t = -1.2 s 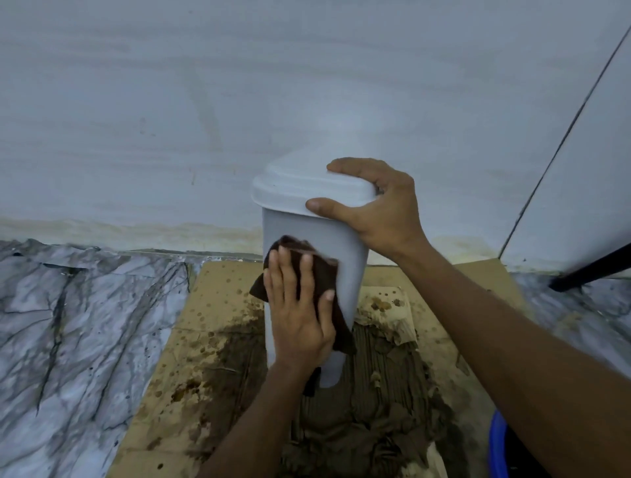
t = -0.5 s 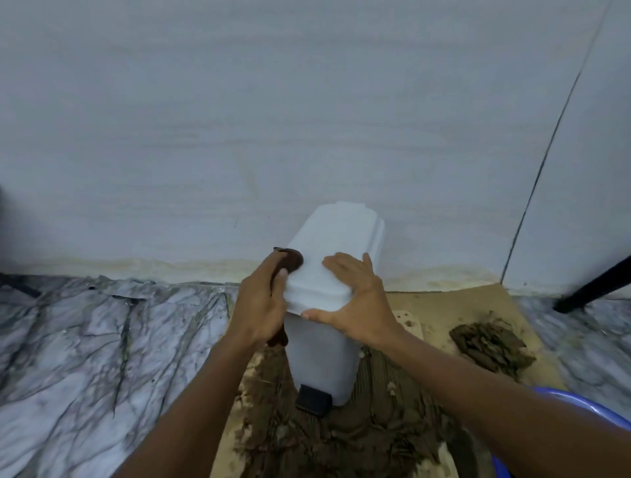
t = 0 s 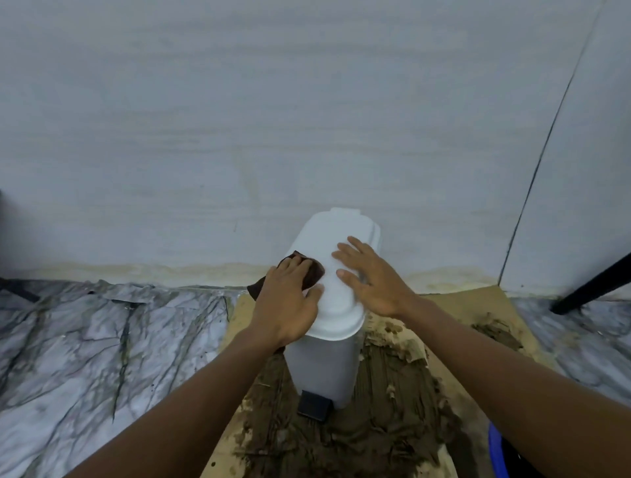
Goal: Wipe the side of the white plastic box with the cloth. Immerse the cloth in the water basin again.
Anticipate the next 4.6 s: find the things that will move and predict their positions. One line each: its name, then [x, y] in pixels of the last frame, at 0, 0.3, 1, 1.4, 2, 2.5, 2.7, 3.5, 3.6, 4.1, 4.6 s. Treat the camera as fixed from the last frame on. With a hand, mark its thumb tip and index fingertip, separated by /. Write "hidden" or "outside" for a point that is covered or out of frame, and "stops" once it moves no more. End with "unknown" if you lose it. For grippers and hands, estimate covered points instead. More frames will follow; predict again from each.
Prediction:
white plastic pedal bin: [327, 307] [325, 307] [340, 343] [347, 344] [369, 336] stops
dark brown cloth: [294, 271] [294, 267] [275, 290] [296, 286] [318, 278] [341, 277] [349, 310] [381, 308] [394, 316] [512, 389] [624, 467]
left hand: [321, 281]/[315, 262] [363, 288]/[323, 266] [308, 338]/[296, 275] [338, 338]/[319, 274] [338, 321]/[335, 266] [341, 294]/[357, 263] [363, 304]/[391, 278] [398, 311]/[387, 272] [413, 317]/[401, 273] [496, 361]/[507, 335] [594, 432]/[606, 413]
right hand: [339, 270]/[334, 251] [344, 252]/[341, 234] [358, 309]/[358, 273] [381, 322]/[379, 275] [403, 327]/[405, 282] [378, 311]/[395, 281] [377, 289]/[384, 280] [392, 291]/[394, 270] [408, 300]/[406, 264] [521, 378]/[516, 357] outside

